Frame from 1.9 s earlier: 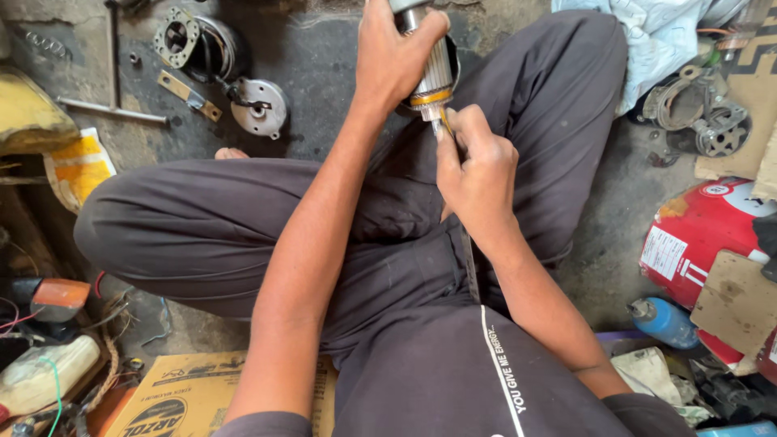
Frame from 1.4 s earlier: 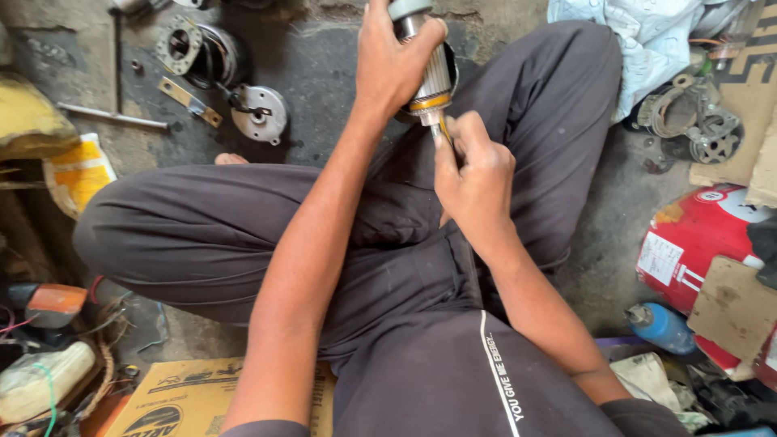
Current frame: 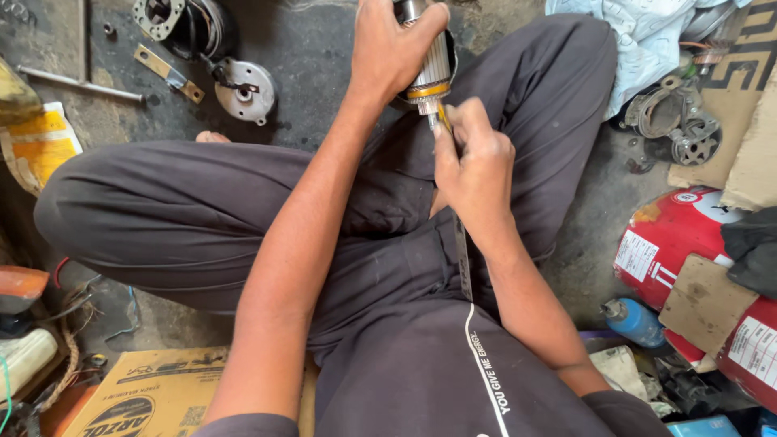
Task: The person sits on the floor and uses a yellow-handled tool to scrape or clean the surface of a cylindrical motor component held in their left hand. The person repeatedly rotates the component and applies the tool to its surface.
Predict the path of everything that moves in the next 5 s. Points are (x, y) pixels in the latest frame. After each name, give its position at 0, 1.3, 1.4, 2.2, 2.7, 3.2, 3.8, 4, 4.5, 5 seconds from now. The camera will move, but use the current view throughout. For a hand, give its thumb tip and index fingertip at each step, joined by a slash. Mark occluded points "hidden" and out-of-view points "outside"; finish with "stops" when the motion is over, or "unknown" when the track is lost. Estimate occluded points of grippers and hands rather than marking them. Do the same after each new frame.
hacksaw blade with yellow tip: (456, 204) (472, 217) (469, 212) (475, 216) (470, 209) (466, 209) (469, 213) (463, 208) stops
left hand: (437, 19)/(419, 12) outside (441, 6)/(414, 5) (438, 0)/outside (439, 5)/outside (437, 7)/outside (440, 2)/outside outside (444, 0)/outside (443, 9)/outside
right hand: (442, 127)/(452, 126) (447, 122)/(459, 125) (445, 118)/(458, 121) (444, 119)/(459, 115) (445, 121)/(462, 122) (444, 118)/(458, 120) (447, 121)/(460, 119) (443, 117)/(455, 117) (444, 106)/(460, 107) (445, 116)/(460, 117)

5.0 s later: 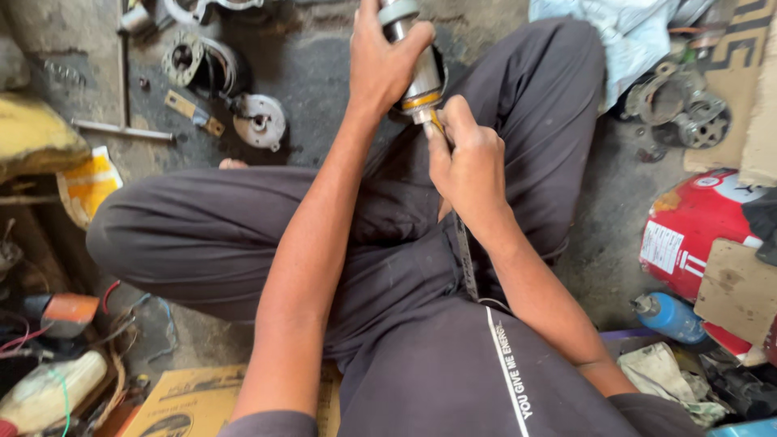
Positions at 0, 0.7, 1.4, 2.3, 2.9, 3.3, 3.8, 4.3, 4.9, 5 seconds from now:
cylindrical metal motor armature: (410, 55) (415, 46) (400, 35) (409, 36) (402, 35) (404, 35) (408, 36) stops
hacksaw blade with yellow tip: (456, 210) (463, 215) (560, 181) (541, 143) (499, 199) (473, 210) (469, 215) stops
left hand: (425, 28)/(393, 5) (428, 20)/outside (421, 11)/outside (435, 12)/outside (425, 20)/outside (425, 23)/outside (429, 23)/outside stops
right hand: (434, 126)/(447, 125) (440, 136)/(453, 134) (607, 99)/(604, 85) (562, 81)/(598, 47) (476, 133)/(495, 87) (444, 139)/(448, 103) (439, 142)/(440, 105) (440, 146)/(440, 109) (439, 144)/(434, 112) (439, 143)/(434, 114)

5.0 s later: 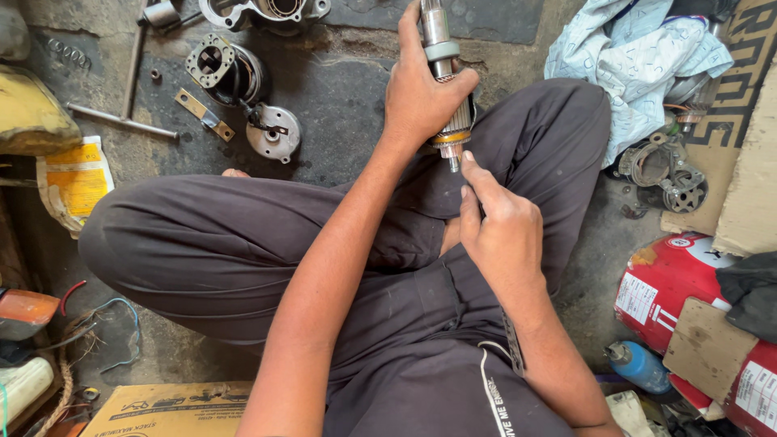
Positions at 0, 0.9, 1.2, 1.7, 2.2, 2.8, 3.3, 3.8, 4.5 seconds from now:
hacksaw blade with yellow tip: (492, 263) (480, 260) (483, 262) (478, 260) (473, 255) (477, 257) (474, 254) (477, 259) (474, 252)

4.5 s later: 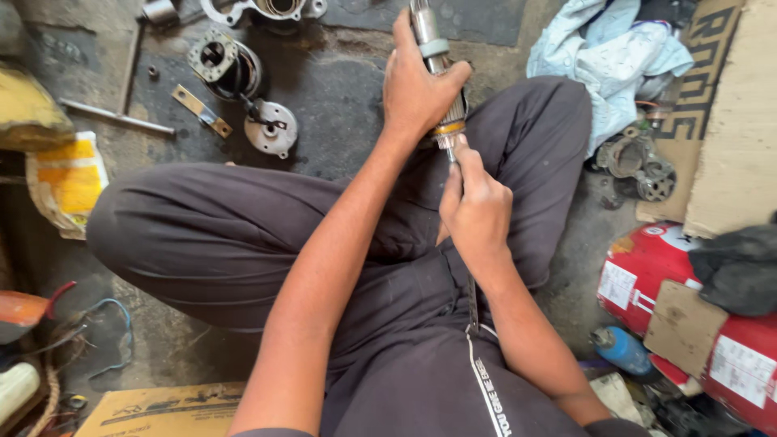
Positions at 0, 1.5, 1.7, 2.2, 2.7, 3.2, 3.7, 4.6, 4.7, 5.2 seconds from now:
hacksaw blade with yellow tip: (467, 235) (492, 255) (492, 256) (488, 257) (486, 246) (476, 244) (478, 239) (481, 243) (478, 238) (483, 254)
left hand: (460, 69)/(406, 8) (456, 59)/outside (454, 58)/outside (459, 53)/outside (459, 55)/outside (460, 57)/outside stops
right hand: (456, 167)/(460, 138) (466, 162)/(475, 167) (463, 161)/(473, 164) (461, 158)/(472, 163) (462, 152)/(472, 162) (461, 157)/(469, 153) (456, 147)/(465, 145) (457, 148)/(466, 143) (458, 146)/(466, 141) (455, 176)/(463, 170)

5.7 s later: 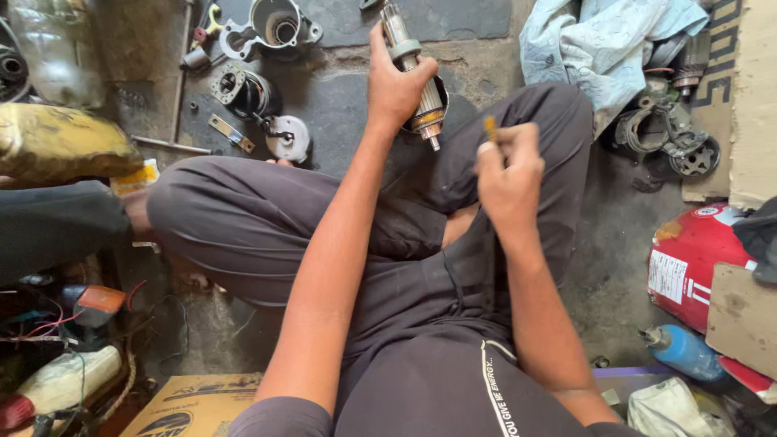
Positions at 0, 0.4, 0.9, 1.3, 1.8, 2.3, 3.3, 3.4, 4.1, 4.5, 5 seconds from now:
hacksaw blade with yellow tip: (490, 218) (471, 220) (469, 219) (469, 215) (463, 216) (468, 219) (485, 228) (472, 216) (466, 214) stops
right hand: (488, 142)/(497, 137) (444, 148)/(449, 139) (439, 150)/(442, 140) (436, 148)/(438, 134) (437, 148)/(437, 135) (440, 146)/(439, 131) (462, 168)/(474, 137) (446, 155)/(452, 129) (439, 150)/(438, 130) (438, 148)/(434, 126) (439, 148)/(434, 123)

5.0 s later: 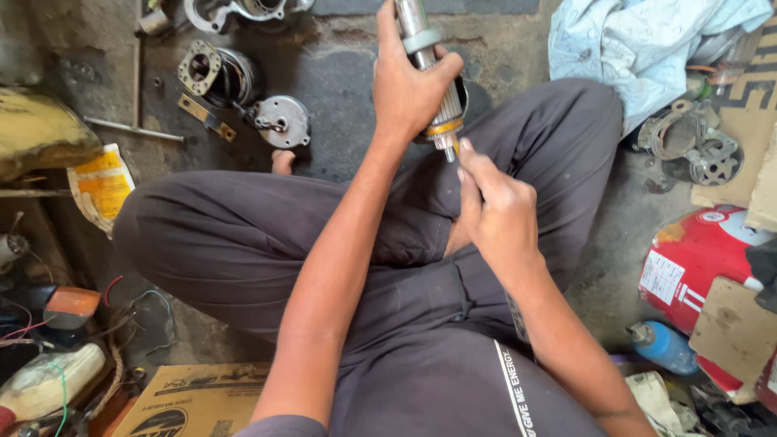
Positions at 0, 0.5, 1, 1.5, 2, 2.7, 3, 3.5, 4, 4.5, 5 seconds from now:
hacksaw blade with yellow tip: (492, 242) (492, 243) (483, 238) (483, 239) (485, 241) (482, 241) (487, 246) (479, 243) (469, 238) (472, 239) (472, 246)
left hand: (449, 53)/outside (451, 52)/outside (453, 56)/outside (452, 58)/outside (450, 56)/outside (448, 51)/(407, 11) (444, 47)/outside (449, 50)/(409, 17) (450, 49)/(427, 42) (452, 47)/(412, 23) (449, 53)/(412, 33)

